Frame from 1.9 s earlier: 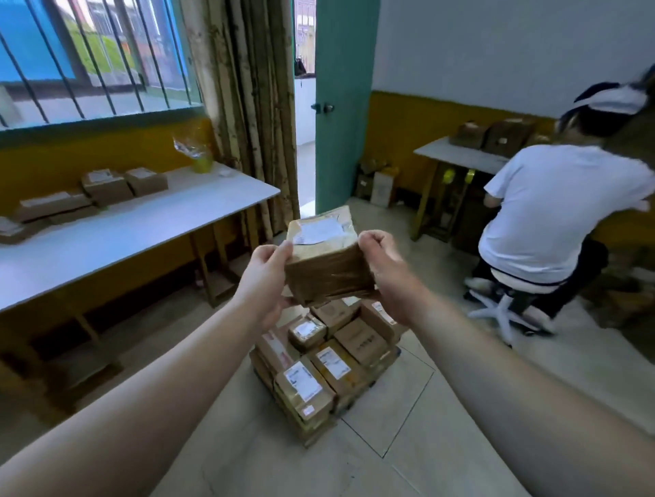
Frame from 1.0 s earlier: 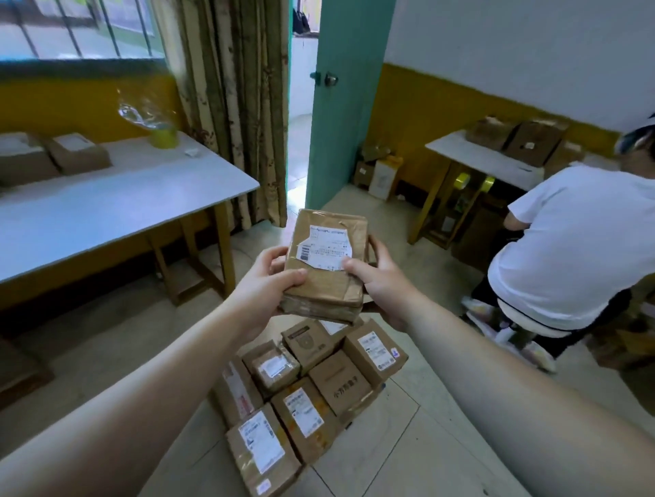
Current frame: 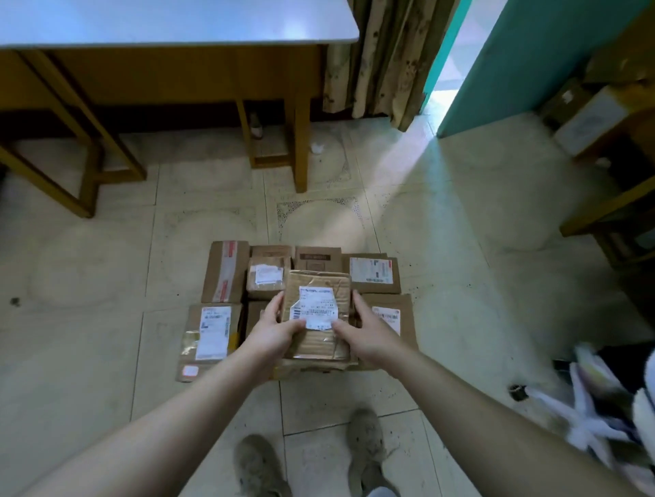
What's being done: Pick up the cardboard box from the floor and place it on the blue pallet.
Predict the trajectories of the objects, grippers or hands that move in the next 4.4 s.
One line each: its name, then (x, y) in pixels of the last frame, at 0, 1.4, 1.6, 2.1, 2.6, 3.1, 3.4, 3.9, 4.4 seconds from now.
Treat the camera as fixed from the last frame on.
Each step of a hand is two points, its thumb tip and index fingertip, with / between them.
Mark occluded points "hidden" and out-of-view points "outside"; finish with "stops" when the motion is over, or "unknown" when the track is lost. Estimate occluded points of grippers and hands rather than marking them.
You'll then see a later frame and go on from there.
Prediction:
small taped cardboard box with torn white label: (317, 316) (339, 330) stops
left hand: (304, 321)/(287, 291) (332, 346)/(316, 308) (337, 358)/(322, 309) (329, 297)/(321, 270) (327, 289)/(316, 267) (279, 292)/(270, 273) (229, 330)/(203, 306) (223, 359)/(208, 326) (247, 375)/(246, 338)
right hand: (331, 317)/(346, 285) (369, 337)/(379, 307) (367, 335)/(378, 307) (360, 309)/(370, 283) (355, 291)/(366, 279) (315, 294)/(320, 274) (304, 320)/(316, 292) (302, 336)/(316, 306) (326, 352)/(322, 320)

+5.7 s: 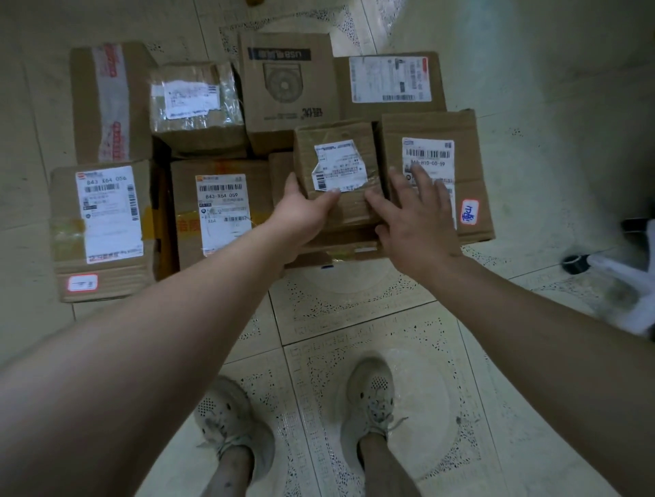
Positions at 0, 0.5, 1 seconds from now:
small taped cardboard box with torn white label: (337, 174) (340, 196) (341, 194)
left hand: (333, 186)/(300, 173) (329, 216)/(304, 199) (330, 214)/(296, 191)
right hand: (378, 219)/(368, 181) (373, 240)/(366, 214) (380, 223)/(399, 185)

